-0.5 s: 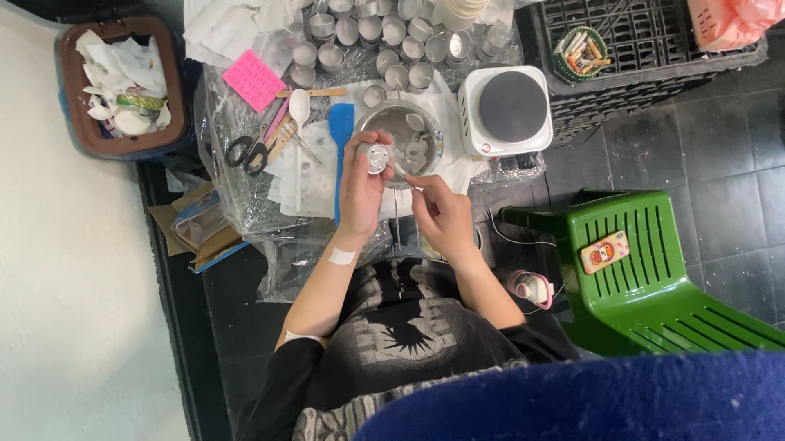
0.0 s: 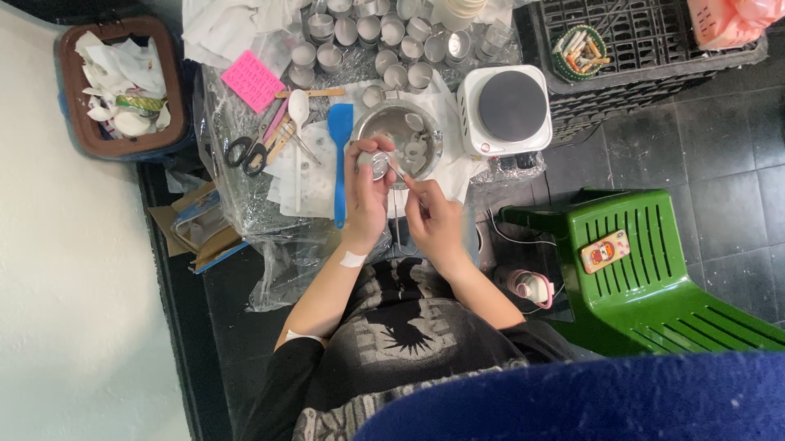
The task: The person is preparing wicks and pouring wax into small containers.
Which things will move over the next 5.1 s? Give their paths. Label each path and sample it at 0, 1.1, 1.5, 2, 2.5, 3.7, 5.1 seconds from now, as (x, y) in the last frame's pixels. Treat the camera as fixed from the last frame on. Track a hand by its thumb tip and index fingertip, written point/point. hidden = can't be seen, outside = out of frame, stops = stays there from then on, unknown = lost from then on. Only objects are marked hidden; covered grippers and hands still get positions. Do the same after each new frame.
thin metal tool: (400, 170) (398, 171) (399, 171) (398, 173) (401, 175) (428, 135) (407, 162)
left hand: (366, 164)/(374, 148) (370, 167)/(377, 154) (371, 169)/(380, 155) (371, 169)/(381, 156) (366, 168)/(379, 152) (368, 161)/(390, 145) (375, 166)/(392, 142)
right hand: (411, 191)/(409, 184) (410, 190)/(410, 184) (410, 190)/(411, 183) (409, 188)/(410, 181) (415, 189)/(412, 179) (428, 147)/(423, 134) (425, 170)/(416, 156)

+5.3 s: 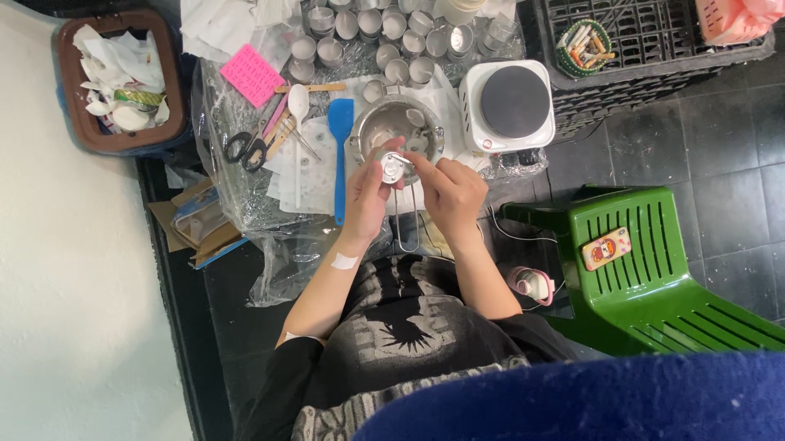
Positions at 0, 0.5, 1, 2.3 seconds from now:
small aluminum tealight cup: (390, 168) (386, 163) (377, 163) (377, 150)
thin metal tool: (404, 160) (435, 127) (420, 137) (413, 137)
left hand: (374, 162)/(398, 142) (368, 161)/(387, 133) (361, 158)/(377, 148) (378, 164)/(368, 138)
right hand: (421, 167)/(411, 153) (448, 150)/(440, 134) (422, 157)/(420, 144) (424, 150)/(417, 135)

